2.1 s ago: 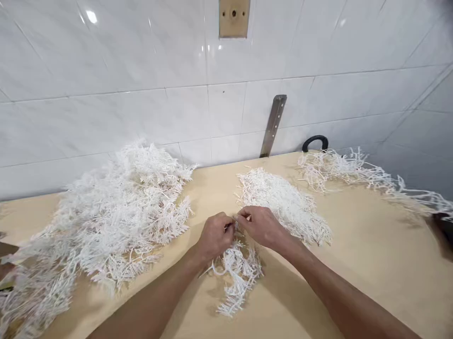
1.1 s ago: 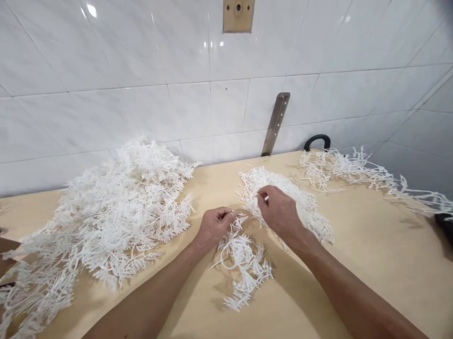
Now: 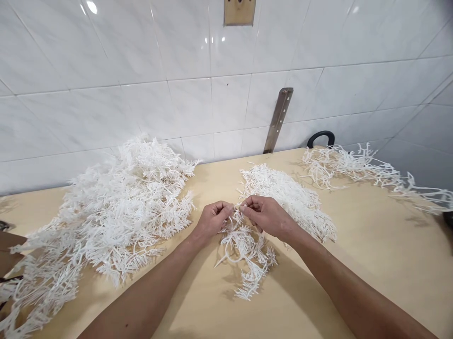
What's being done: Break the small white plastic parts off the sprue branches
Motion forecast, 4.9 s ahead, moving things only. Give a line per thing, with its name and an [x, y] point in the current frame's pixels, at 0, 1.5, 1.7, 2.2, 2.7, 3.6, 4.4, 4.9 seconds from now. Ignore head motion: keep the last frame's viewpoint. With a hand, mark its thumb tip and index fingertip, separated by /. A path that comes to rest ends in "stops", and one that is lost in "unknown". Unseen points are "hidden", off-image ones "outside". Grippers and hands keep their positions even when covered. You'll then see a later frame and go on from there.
left hand: [237, 206]/[233, 215] [240, 210]/[232, 216] [241, 212]/[237, 214] [241, 214]/[233, 219] [238, 211]/[232, 218] [240, 213]/[233, 218] [238, 209]/[234, 215] [237, 211]/[231, 218]
right hand: [240, 208]/[243, 213] [244, 210]/[242, 213] [244, 210]/[242, 214] [244, 209]/[241, 214] [266, 193]/[262, 193] [241, 212]/[238, 214] [240, 208]/[237, 212] [242, 211]/[240, 216]

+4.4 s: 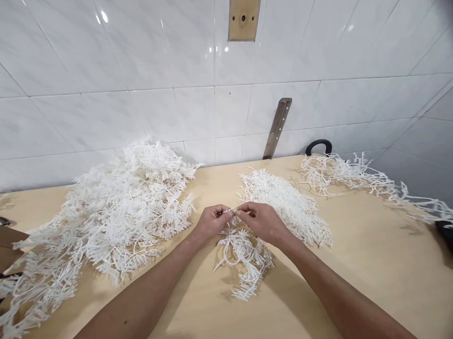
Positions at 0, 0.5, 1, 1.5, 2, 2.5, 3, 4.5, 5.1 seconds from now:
white plastic sprue branch with small parts: [244, 252] [243, 254] [244, 254] [245, 249] [246, 252] [244, 256] [243, 251] [242, 254] [232, 258]
left hand: [238, 212]/[233, 218] [237, 214]/[231, 220] [235, 212]/[229, 221] [235, 208]/[231, 215] [237, 212]/[232, 217] [233, 212]/[231, 217] [235, 210]/[230, 217] [234, 208]/[229, 216] [228, 203]/[222, 212]
right hand: [239, 211]/[237, 215] [242, 214]/[239, 219] [248, 206]/[248, 210] [240, 209]/[236, 214] [238, 217]/[237, 223] [239, 218]/[240, 223] [257, 198]/[255, 199] [236, 213]/[234, 216] [228, 226]/[226, 233]

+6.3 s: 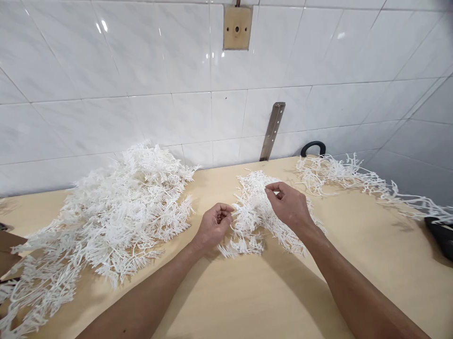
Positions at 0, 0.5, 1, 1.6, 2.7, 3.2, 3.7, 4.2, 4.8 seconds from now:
white plastic sprue branch with small parts: [248, 222] [237, 229] [233, 228] [226, 214] [216, 229] [220, 235] [206, 247] [200, 247] [206, 260]
left hand: [234, 219]/[234, 212] [237, 215]/[232, 214] [232, 214]/[227, 218] [215, 201]/[213, 201] [219, 202]/[216, 203] [218, 203]/[215, 200] [219, 205]/[215, 202] [219, 210]/[217, 203] [226, 218]/[226, 212]
right hand: [268, 191]/[267, 192] [241, 214]/[246, 217] [239, 211]/[239, 214] [243, 212]/[247, 213] [241, 285]/[225, 283] [237, 222]/[230, 216] [215, 268]/[217, 278] [214, 263]/[213, 271] [224, 228]/[225, 237]

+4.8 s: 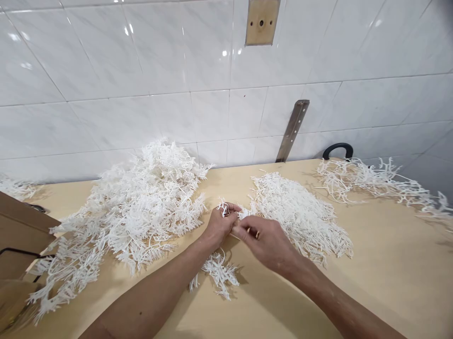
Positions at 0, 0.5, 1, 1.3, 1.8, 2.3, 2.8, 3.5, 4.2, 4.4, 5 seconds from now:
white plastic sprue branch with small parts: [218, 258] [222, 252] stops
left hand: [239, 217]/[239, 211] [242, 211]/[239, 212] [250, 210]/[239, 215] [249, 212]/[239, 217] [246, 206]/[236, 211] [246, 209]/[236, 212] [244, 210]/[238, 207] unknown
right hand: [238, 228]/[239, 236] [253, 215]/[250, 215] [252, 210]/[254, 219] [252, 209]/[254, 217] [252, 212]/[250, 216] [256, 210]/[257, 212] [251, 221]/[253, 224] [250, 218]/[249, 221] [248, 217]/[251, 224] [250, 218]/[250, 222] [246, 224]/[255, 230]

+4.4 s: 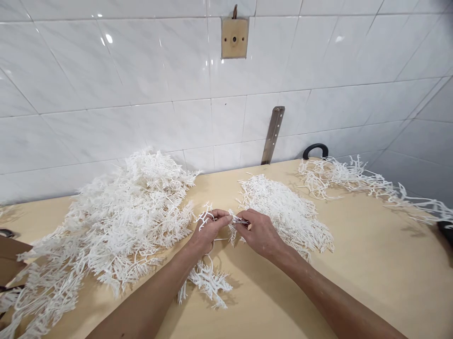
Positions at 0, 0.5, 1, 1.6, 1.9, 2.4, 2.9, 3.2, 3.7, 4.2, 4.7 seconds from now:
white plastic sprue branch with small parts: [212, 261] [214, 260] [211, 259] [211, 260] [212, 263] [213, 263] [214, 264] [215, 265] stops
left hand: [234, 217]/[230, 218] [230, 215]/[228, 216] [229, 211]/[225, 216] [232, 214]/[228, 219] [235, 216]/[229, 222] [234, 219]/[228, 223] [238, 223]/[235, 229] [240, 223]/[236, 230] [241, 224]/[236, 232] [242, 226]/[236, 233] [240, 222]/[236, 228]
right hand: [238, 223]/[238, 228] [234, 229]/[243, 235] [235, 230]/[238, 233] [235, 220]/[241, 231] [233, 228]/[238, 235] [234, 227]/[239, 234] [244, 212]/[241, 215] [244, 216]/[241, 214] [244, 219]/[239, 223] [257, 207]/[255, 213] [245, 216]/[241, 219]

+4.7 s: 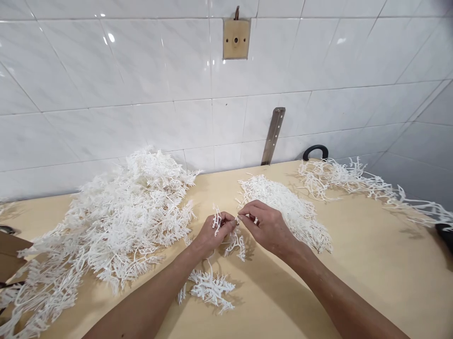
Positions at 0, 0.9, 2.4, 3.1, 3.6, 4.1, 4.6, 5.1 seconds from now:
right hand: [244, 216]/[240, 219] [241, 220]/[238, 224] [240, 220]/[235, 223] [243, 221]/[239, 224] [245, 222]/[240, 226] [252, 212]/[251, 217] [242, 217]/[238, 216] [241, 224]/[242, 232]

